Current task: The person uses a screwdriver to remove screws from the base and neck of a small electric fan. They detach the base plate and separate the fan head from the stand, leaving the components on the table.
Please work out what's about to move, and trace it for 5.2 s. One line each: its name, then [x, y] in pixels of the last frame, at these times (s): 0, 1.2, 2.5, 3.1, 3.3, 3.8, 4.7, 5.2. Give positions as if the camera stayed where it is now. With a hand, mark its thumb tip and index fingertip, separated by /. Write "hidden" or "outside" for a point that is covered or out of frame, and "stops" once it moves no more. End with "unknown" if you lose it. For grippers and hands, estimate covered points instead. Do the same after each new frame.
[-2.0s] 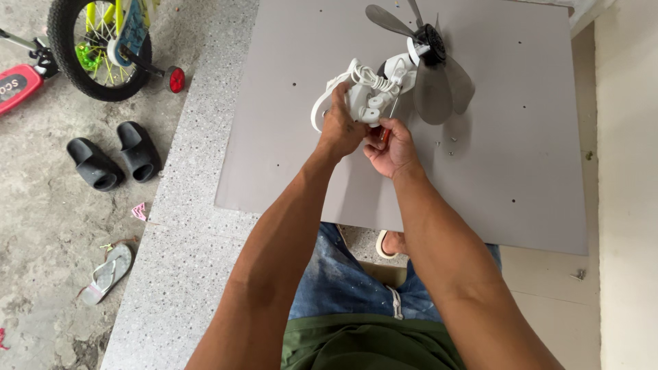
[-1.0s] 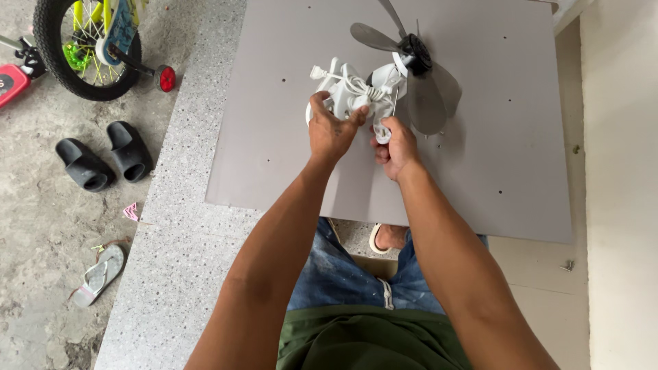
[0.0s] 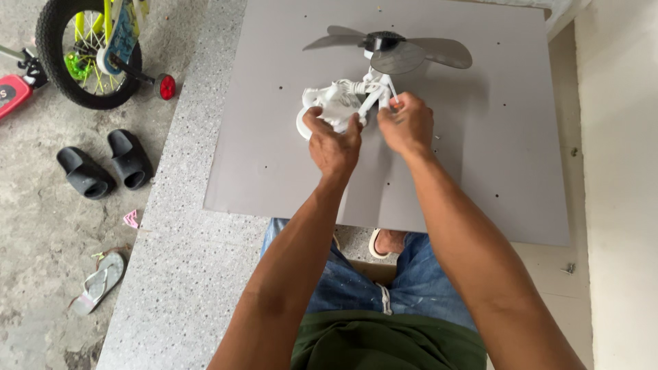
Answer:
fan head with gray blades and white cord: [381, 49] [380, 54] [388, 60] [391, 59] [390, 59] [392, 60] [396, 62] [390, 62]
curved white plastic neck bracket: [385, 103] [392, 113] [377, 146] stops
curved white plastic neck bracket: [368, 105] hidden [387, 122] [389, 130] [384, 126] [384, 129] [384, 128] [375, 130]
orange-handled screwdriver: [396, 100] [391, 110] [390, 139] [403, 140] hidden hidden hidden [410, 108]
left hand: [358, 116]/[320, 109] [366, 114]/[362, 110] [372, 107]/[371, 110] [382, 103]/[382, 103] [381, 102]/[381, 103] [380, 107]/[382, 107] [387, 104]/[388, 112] [380, 109]/[383, 121]
right hand: [383, 108]/[392, 102] [390, 121]/[394, 118] [378, 145]/[394, 149] [393, 131]/[392, 143] [403, 97]/[400, 104] [393, 92]/[397, 104] [396, 91]/[400, 105] [393, 108]/[394, 111]

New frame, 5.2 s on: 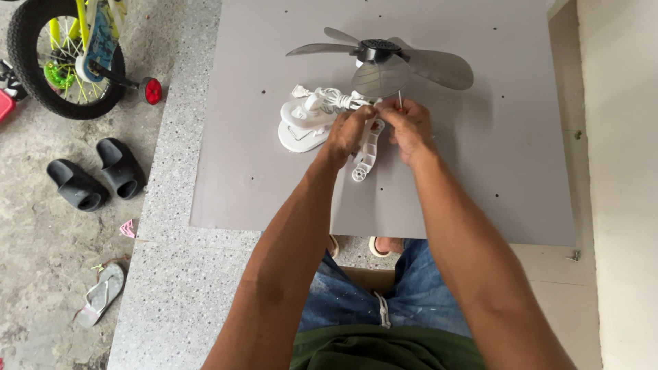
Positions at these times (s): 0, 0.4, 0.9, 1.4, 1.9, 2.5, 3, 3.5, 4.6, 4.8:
fan head with gray blades and white cord: [376, 59] [381, 59] [376, 73] [379, 68] [378, 67] [374, 65] [375, 63] [375, 64] [370, 53] [370, 53]
curved white plastic neck bracket: [367, 152] [370, 154] [369, 158] [371, 156] [366, 153] [363, 153] [363, 154] [367, 155] [405, 164] [409, 169]
curved white plastic neck bracket: [365, 132] [364, 135] [350, 142] [357, 140] [357, 136] [356, 132] hidden hidden [370, 134] [372, 135]
orange-handled screwdriver: [400, 107] [389, 117] [390, 119] [399, 124] [400, 119] [391, 113] [395, 109] [392, 109] [435, 126] [438, 131]
left hand: [368, 111]/[373, 121] [366, 108]/[372, 125] [352, 116]/[361, 138] [360, 116]/[369, 132] [358, 113]/[363, 134] [359, 108]/[361, 132] [367, 113]/[365, 123] [370, 116]/[369, 125] [375, 162]/[352, 146] [378, 163]/[352, 147]
right hand: [382, 108]/[384, 111] [379, 118]/[382, 117] [381, 116]/[383, 113] [381, 119]/[384, 128] [381, 115]/[382, 120] [379, 113]/[374, 103] [381, 108]/[384, 110] [373, 110]/[376, 116] [423, 136]/[424, 140] [426, 141]/[427, 144]

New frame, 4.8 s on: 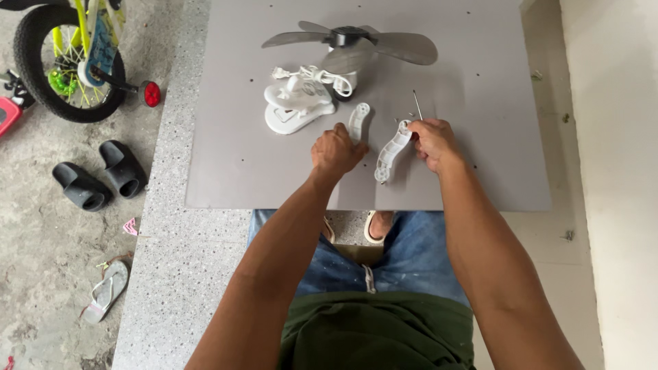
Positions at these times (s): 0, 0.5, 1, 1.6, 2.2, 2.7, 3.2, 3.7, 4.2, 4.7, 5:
curved white plastic neck bracket: [393, 151] [425, 133] [443, 148] [432, 150] [437, 154] [461, 140] [475, 133] stops
orange-handled screwdriver: [421, 116] [460, 115] [469, 123] [451, 121] [437, 127] [470, 127] [493, 129] [495, 133] [492, 134] [479, 135] [479, 128]
left hand: [365, 148]/[341, 136] [408, 176]/[392, 168] [392, 162]/[388, 162] [418, 121]/[421, 136] [410, 119]/[413, 130] [410, 130]/[413, 134] [453, 147]/[452, 140] [457, 140]/[449, 132] [451, 131]/[449, 126] [441, 141]/[444, 133] [399, 129]/[402, 116]
right hand: [410, 126]/[411, 129] [443, 116]/[441, 121] [451, 129]/[451, 131] [430, 130]/[428, 132] [418, 139]/[415, 136] [449, 132]/[450, 134] [481, 135]/[476, 139] [483, 141]/[476, 139] [478, 137]/[476, 142] [468, 142]/[475, 136] [468, 136]/[476, 131]

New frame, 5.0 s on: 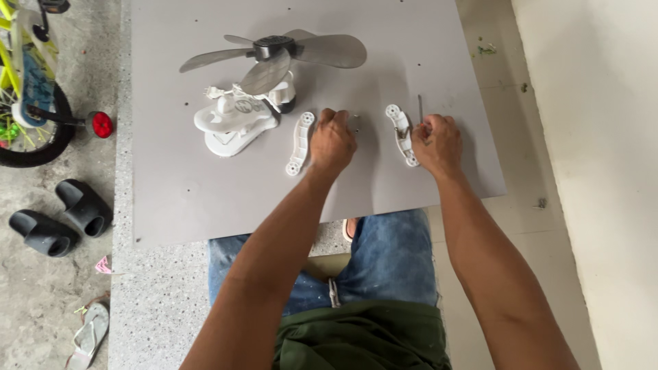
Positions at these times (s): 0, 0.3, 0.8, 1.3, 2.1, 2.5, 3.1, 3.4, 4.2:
curved white plastic neck bracket: [300, 144] [300, 144] [300, 144] [300, 144] [300, 144] [300, 142] [375, 134] [375, 128] [376, 138]
orange-handled screwdriver: [422, 121] [420, 126] [420, 126] [420, 126] [420, 126] [420, 126] [423, 130] [421, 116] [325, 152]
left hand: [347, 131]/[348, 117] [342, 133]/[343, 129] [352, 132]/[354, 119] [367, 124]/[368, 117] [380, 133]/[381, 119] [325, 147]/[310, 119] [383, 146]/[380, 117] [379, 145]/[370, 115] [314, 150]/[301, 133]
right hand: [418, 127]/[426, 120] [374, 136]/[370, 129] [357, 145]/[359, 144] [407, 138]/[410, 134] [420, 134]/[430, 129] [395, 147]/[416, 140] [421, 134]/[432, 142] [419, 123]/[429, 129] [337, 146]/[333, 145]

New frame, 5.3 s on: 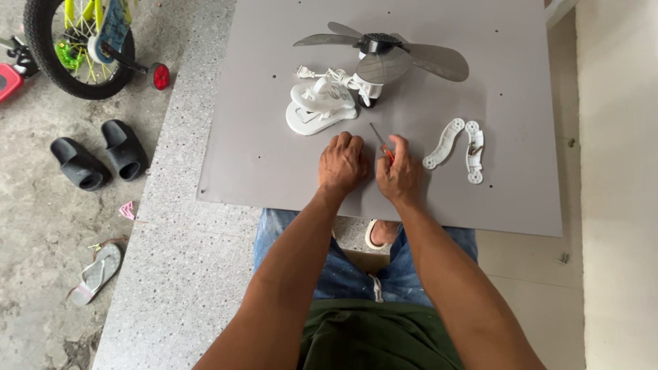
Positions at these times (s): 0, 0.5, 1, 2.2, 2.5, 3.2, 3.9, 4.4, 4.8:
fan head with gray blades and white cord: [376, 53] [376, 53] [376, 53] [376, 53] [376, 53] [376, 53] [376, 53] [376, 53] [396, 63]
white fan clamp base: [321, 106] [321, 106] [304, 91] [326, 116] [328, 117] [309, 107] [293, 106] [302, 105] [302, 105]
orange-handled screwdriver: [385, 147] [380, 148] [381, 149] [393, 135] [393, 134] [394, 132] [402, 129] stops
left hand: [362, 155]/[358, 151] [360, 145]/[351, 132] [315, 92]/[310, 92] [338, 117]/[320, 95] [336, 126]/[318, 91] [308, 108]/[298, 92] [325, 108]/[332, 80] [387, 101]/[360, 88] [378, 97]/[369, 81]
right hand: [387, 155]/[391, 138] [378, 158]/[385, 144] [381, 158]/[386, 143] [388, 138]/[390, 140] [391, 137]/[392, 141] [391, 137]/[393, 141] [399, 136]/[395, 141] stops

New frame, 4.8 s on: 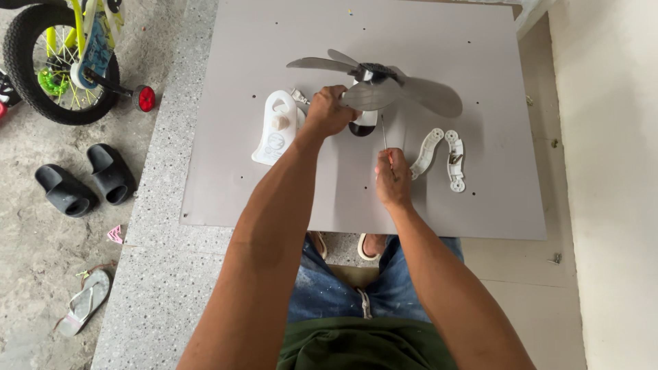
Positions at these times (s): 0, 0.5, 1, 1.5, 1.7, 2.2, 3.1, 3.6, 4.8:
fan head with gray blades and white cord: [372, 81] [373, 92] [376, 91] [376, 91] [376, 91] [376, 91] [359, 44] [350, 43] [347, 65]
orange-handled screwdriver: [386, 147] [386, 151] [386, 150] [387, 152] [387, 152] [387, 151] [398, 136] [397, 132] [394, 108]
left hand: [357, 114]/[348, 99] [365, 127]/[348, 104] [369, 153]/[348, 130] [364, 159]/[352, 134] [364, 153]/[351, 131] [372, 145]/[351, 123] [361, 64]/[367, 73] [349, 65]/[355, 68] [365, 79]/[364, 92]
right hand: [383, 152]/[380, 156] [382, 153]/[379, 158] [382, 153]/[380, 160] [381, 153]/[380, 161] [382, 153]/[380, 161] [383, 153]/[379, 161] [395, 144]/[385, 148] [393, 141]/[384, 143] [356, 108]/[380, 113]

